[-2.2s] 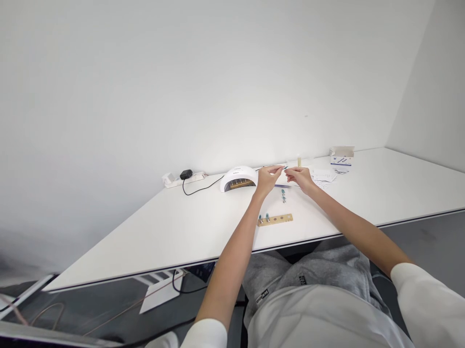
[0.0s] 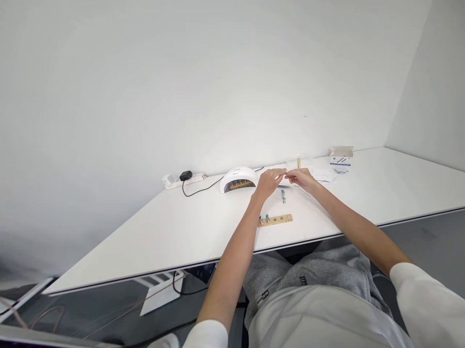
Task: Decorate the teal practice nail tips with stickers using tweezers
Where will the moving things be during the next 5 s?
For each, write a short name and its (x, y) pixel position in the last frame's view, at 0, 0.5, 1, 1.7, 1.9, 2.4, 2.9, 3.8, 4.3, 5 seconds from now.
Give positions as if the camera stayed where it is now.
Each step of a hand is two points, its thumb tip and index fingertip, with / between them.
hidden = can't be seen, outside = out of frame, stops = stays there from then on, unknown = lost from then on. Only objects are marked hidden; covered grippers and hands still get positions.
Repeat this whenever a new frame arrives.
teal nail tip on small stand: (285, 174) (286, 172) (285, 182) (282, 186) stops
small white wipe: (279, 176) (280, 171) (276, 169) (276, 169) (276, 170) (277, 170) (277, 170) (272, 169) stops
left hand: (283, 174)/(289, 172) (279, 171)/(284, 170) (275, 169)/(279, 167) stops
right hand: (286, 174)/(287, 175) (285, 175)/(287, 175) (284, 185)/(286, 185) (284, 189)/(283, 189) (284, 189)/(282, 190) (285, 191)/(283, 190) (287, 191)/(283, 186) (269, 220)/(270, 217) (266, 220)/(269, 220) (265, 221)/(269, 218)

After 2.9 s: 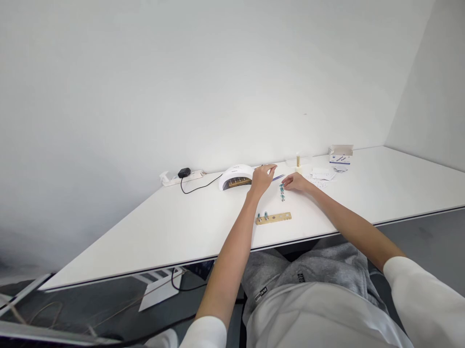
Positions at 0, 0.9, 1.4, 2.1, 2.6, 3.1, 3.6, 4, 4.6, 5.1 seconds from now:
teal nail tip on small stand: (266, 215) (266, 215) (266, 213) (266, 211) (280, 176) (285, 170) stops
left hand: (274, 167)/(279, 167) (270, 166)/(276, 167) (271, 166)/(276, 167) (271, 167)/(276, 166) (271, 162)/(274, 162) (280, 166)/(283, 167) (280, 166)/(283, 166) (284, 167)/(286, 167) stops
right hand: (285, 189)/(282, 184) (268, 217)/(268, 215) (264, 217)/(267, 217) (263, 218)/(267, 216) (279, 178)/(282, 178) (285, 172)/(286, 172) stops

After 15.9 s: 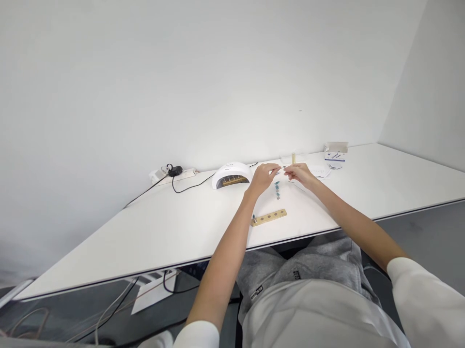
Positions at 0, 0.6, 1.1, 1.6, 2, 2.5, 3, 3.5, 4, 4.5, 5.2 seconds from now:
teal nail tip on small stand: (284, 169) (280, 173) (278, 173) (276, 181) stops
teal nail tip on small stand: (254, 218) (254, 218) (254, 218) (254, 218) (254, 218) (254, 218) (252, 217) (252, 215) (268, 176) (274, 172) (275, 170)
small white wipe: (280, 170) (268, 162) (265, 161) (267, 161) (268, 163) (263, 161) (263, 161) (263, 161) (263, 161) (273, 166) (272, 170)
left hand: (280, 168)/(283, 171) (268, 160)/(270, 160) (264, 158)/(266, 158) (266, 158)/(268, 159) (266, 159)/(269, 160) (263, 157)/(264, 158) (262, 157)/(265, 158) (263, 157)/(265, 158) (264, 158)/(266, 159) (273, 165)/(278, 167) (274, 166)/(280, 168)
right hand: (284, 170)/(286, 171) (282, 177)/(283, 176) (280, 176)/(281, 175) (277, 183)/(277, 181) (282, 182)/(280, 179) (269, 206)/(267, 203) (252, 225)/(256, 219) (251, 220)/(255, 218) (270, 177)/(271, 178) (277, 173)/(275, 174) (277, 169)/(276, 172)

